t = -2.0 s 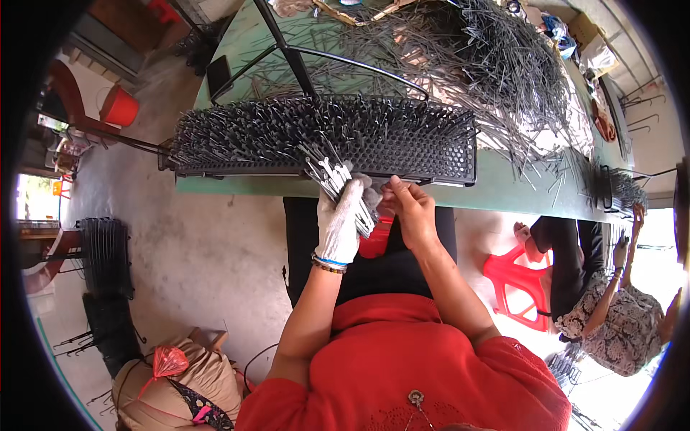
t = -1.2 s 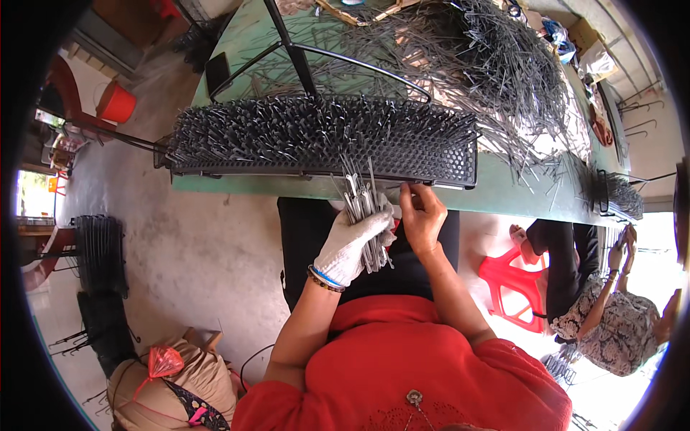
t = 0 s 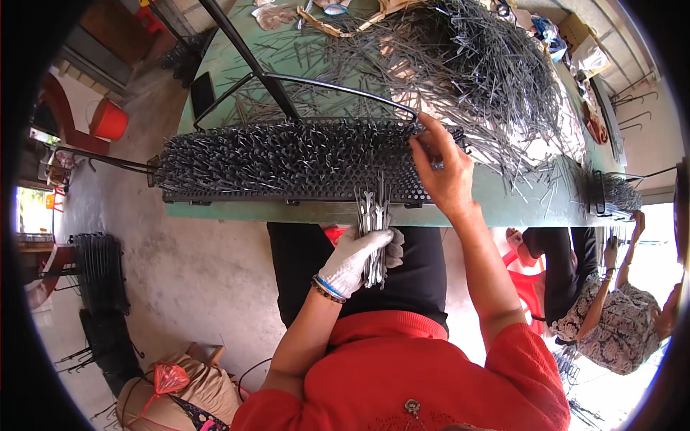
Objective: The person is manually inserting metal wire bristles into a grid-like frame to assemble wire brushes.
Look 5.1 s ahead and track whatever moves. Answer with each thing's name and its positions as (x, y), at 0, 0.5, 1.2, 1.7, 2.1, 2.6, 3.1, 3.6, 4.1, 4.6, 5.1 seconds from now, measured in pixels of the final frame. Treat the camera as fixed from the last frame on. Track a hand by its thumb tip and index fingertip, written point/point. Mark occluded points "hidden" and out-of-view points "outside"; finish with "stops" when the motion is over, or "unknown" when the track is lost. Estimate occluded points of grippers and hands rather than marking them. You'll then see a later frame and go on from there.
bundle of metal wire bristles: (373, 232) (374, 234) (379, 234) (380, 234) (389, 237) (383, 237) (380, 235) (378, 234) (383, 236) stops
left hand: (386, 234)/(394, 233) (388, 235)/(392, 234) (391, 237)/(396, 230) (391, 236)/(397, 230) (403, 245)/(407, 232) (397, 240)/(402, 230) (386, 224)/(394, 225) (389, 227)/(393, 229) (395, 228)/(398, 227) (401, 234)/(406, 236) (397, 233)/(398, 232)
right hand: (416, 145)/(421, 115) (410, 152)/(406, 139) (424, 155)/(415, 146) (412, 147)/(405, 135) (400, 186)/(404, 186) (448, 139)/(444, 140) (400, 193)/(398, 196) (412, 193)/(410, 185) (426, 191)/(423, 175) (435, 138)/(437, 123) (423, 147)/(421, 132)

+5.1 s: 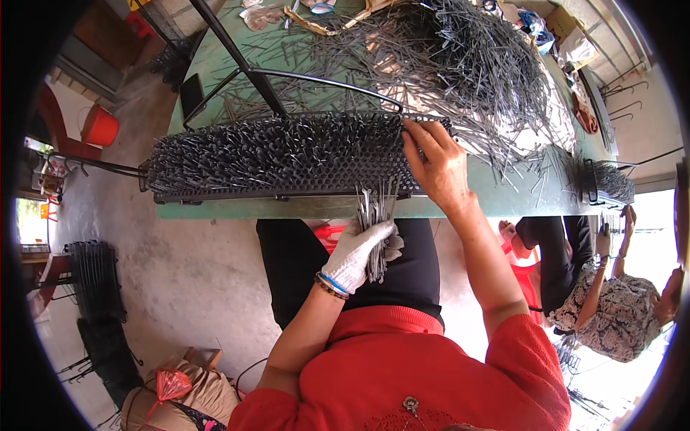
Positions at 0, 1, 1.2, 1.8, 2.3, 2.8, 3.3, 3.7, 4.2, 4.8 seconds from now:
left hand: (388, 225)/(388, 224) (387, 226)/(388, 226) (385, 222)/(390, 224) (392, 220)/(396, 219) (390, 220)/(397, 221) (391, 224)/(396, 224) (391, 223)/(396, 222) (394, 225)/(395, 224) (394, 226)/(395, 225) (399, 226)/(403, 223)
right hand: (409, 137)/(407, 122) (404, 141)/(405, 128) (405, 165)/(408, 158) (427, 135)/(434, 114) (415, 139)/(418, 121) (418, 134)/(418, 125) (419, 139)/(420, 132) (415, 139)/(414, 133) (410, 145)/(409, 135) (404, 180)/(404, 181)

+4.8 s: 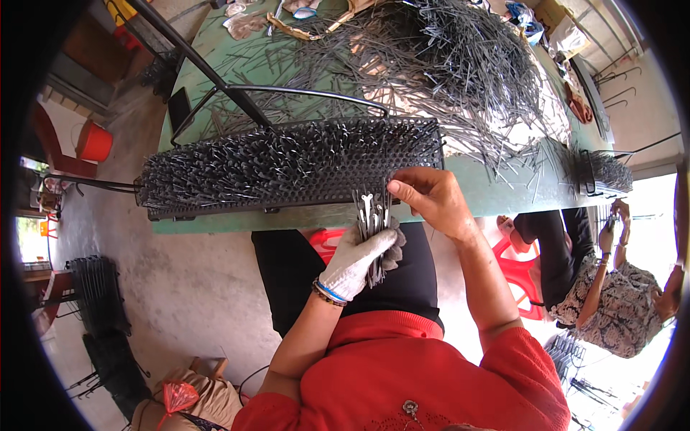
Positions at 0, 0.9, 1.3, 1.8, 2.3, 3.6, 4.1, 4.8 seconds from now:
right hand: (392, 187)/(394, 187) (427, 133)/(430, 126) (414, 139)/(418, 129) (406, 146)/(408, 125) (411, 144)/(414, 125) (398, 144)/(402, 138) (396, 134)/(400, 130) (416, 156)/(413, 145)

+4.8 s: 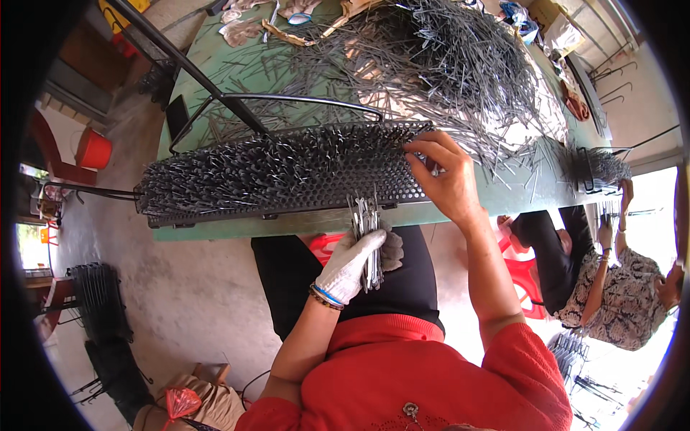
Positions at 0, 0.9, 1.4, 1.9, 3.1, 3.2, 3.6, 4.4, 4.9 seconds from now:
bundle of metal wire bristles: (368, 239) (379, 242) (382, 236) (382, 241) (392, 243) (390, 241) (386, 241) (382, 241) (374, 240)
left hand: (381, 233)/(388, 229) (392, 239)/(399, 235) (393, 231)/(400, 226) (393, 236)/(399, 235) (405, 245)/(410, 241) (403, 239)/(409, 237) (397, 236)/(404, 234) (395, 238)/(399, 235) (387, 237)/(392, 233)
right hand: (412, 160)/(409, 149) (395, 202)/(394, 199) (435, 142)/(446, 122) (415, 149)/(417, 137) (444, 149)/(439, 148) (449, 138)/(448, 134) (443, 136)/(447, 127) (425, 150)/(428, 143) (403, 185)/(407, 176)

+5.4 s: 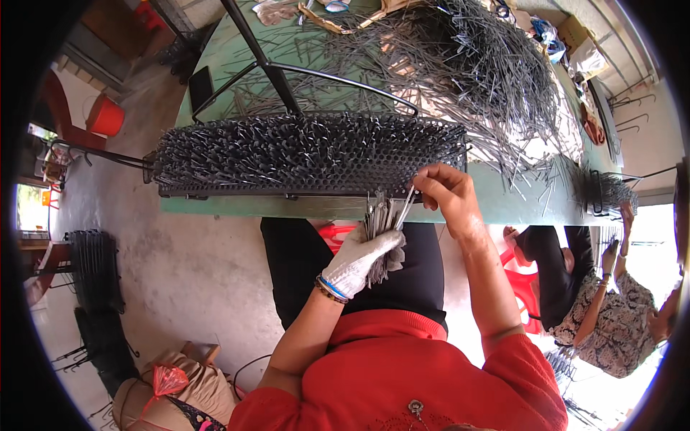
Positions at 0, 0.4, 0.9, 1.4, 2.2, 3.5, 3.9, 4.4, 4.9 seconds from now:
right hand: (418, 179)/(415, 181) (418, 134)/(418, 130) (395, 148)/(395, 138) (405, 176)/(410, 166) (404, 141)/(406, 128) (427, 132)/(430, 123) (415, 137)/(417, 128) (407, 145)/(410, 135) (391, 185)/(396, 184)

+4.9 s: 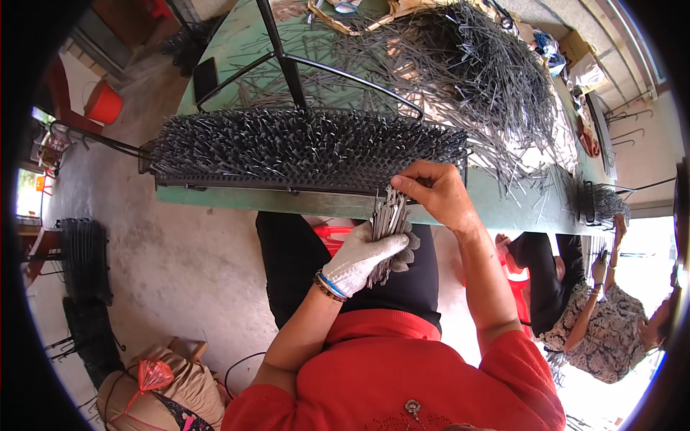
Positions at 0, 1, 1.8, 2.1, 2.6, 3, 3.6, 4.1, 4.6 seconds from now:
bundle of metal wire bristles: (387, 234) (374, 232) (380, 232) (379, 235) (378, 235) (373, 235) (367, 234) (375, 238) (360, 233)
left hand: (402, 238)/(406, 231) (384, 224)/(395, 226) (392, 228)/(399, 226) (391, 230)/(399, 230) (391, 234)/(395, 230) unknown
right hand: (394, 185)/(398, 185) (423, 135)/(420, 140) (410, 134)/(413, 129) (398, 130)/(402, 125) (379, 149)/(385, 142) (394, 185)/(397, 182) (409, 190)/(408, 183) (399, 226)/(405, 213) (413, 186)/(412, 186)

